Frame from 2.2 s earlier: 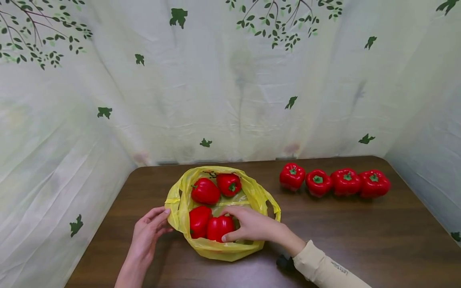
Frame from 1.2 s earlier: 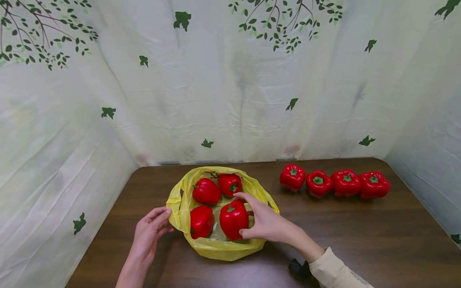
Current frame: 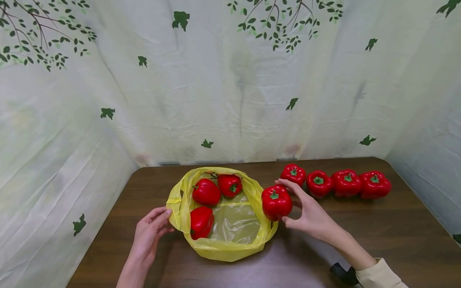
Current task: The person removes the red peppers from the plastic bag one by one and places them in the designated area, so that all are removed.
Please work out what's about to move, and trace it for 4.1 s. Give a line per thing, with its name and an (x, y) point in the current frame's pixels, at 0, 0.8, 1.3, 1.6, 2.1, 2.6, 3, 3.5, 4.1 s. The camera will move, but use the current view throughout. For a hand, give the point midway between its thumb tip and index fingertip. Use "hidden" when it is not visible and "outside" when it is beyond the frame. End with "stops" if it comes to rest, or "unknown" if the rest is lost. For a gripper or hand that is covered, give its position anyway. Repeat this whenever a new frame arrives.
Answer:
red bell pepper: (277, 202) (293, 204) (294, 202) stops
right hand: (273, 201) (290, 203) (291, 201) (294, 198) (296, 201) (296, 198) (276, 199) (245, 198) (230, 196)

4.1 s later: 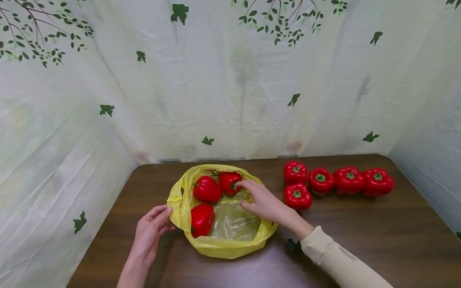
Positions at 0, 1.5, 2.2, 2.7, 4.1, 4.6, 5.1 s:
red bell pepper: (230, 183) (231, 196) (232, 204) (232, 204) (228, 210) (229, 208) (234, 208)
right hand: (231, 194) (228, 214) (226, 206) (221, 210) (220, 211) (223, 209) (226, 208)

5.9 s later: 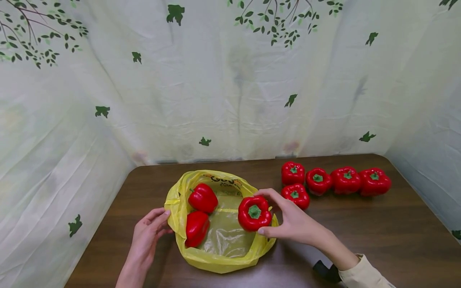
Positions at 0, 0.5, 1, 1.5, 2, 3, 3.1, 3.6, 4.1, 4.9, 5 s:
red bell pepper: (254, 213) (278, 215) (306, 215) (326, 211) (328, 206) (323, 203) stops
right hand: (249, 212) (272, 212) (300, 211) (320, 208) (322, 204) (321, 200) (321, 201) (325, 198) (301, 197) (256, 203) (251, 203)

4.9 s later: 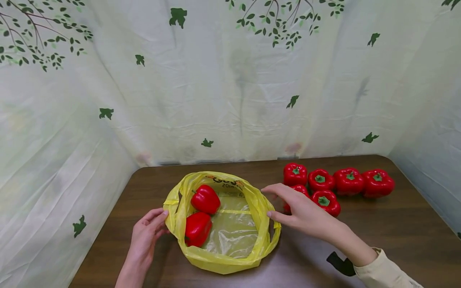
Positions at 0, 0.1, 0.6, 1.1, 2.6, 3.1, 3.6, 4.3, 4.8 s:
red bell pepper: (205, 199) (205, 199) (205, 199) (205, 199) (203, 197) (207, 197) (220, 192) (249, 188) (278, 191)
right hand: (258, 204) (253, 204) (228, 197) (211, 194) (193, 195) (198, 194) (212, 191) (244, 187) (275, 190)

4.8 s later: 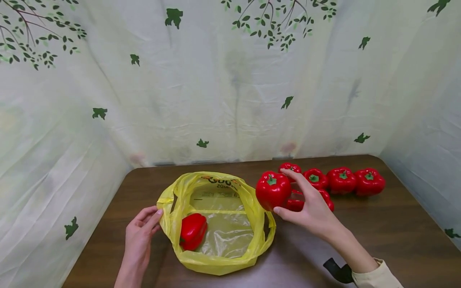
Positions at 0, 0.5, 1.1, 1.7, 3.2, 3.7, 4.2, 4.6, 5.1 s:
red bell pepper: (274, 190) (309, 195) (357, 198) (358, 205) (351, 204) stops
right hand: (271, 189) (306, 195) (353, 200) (353, 205) (348, 205) (349, 203) (324, 202) (286, 208) (247, 213)

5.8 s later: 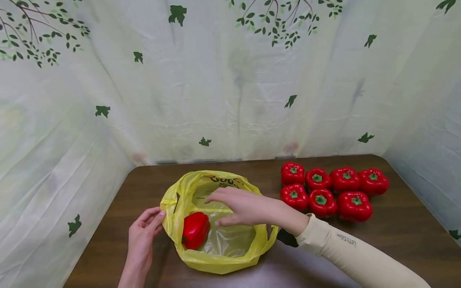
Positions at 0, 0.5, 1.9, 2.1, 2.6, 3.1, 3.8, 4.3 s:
red bell pepper: (196, 230) (196, 230) (203, 219) (208, 213) (220, 207) (242, 207) (288, 201) (324, 196)
right hand: (204, 214) (192, 219) (194, 218) (200, 214) (216, 207) (240, 207) (285, 202) (322, 199)

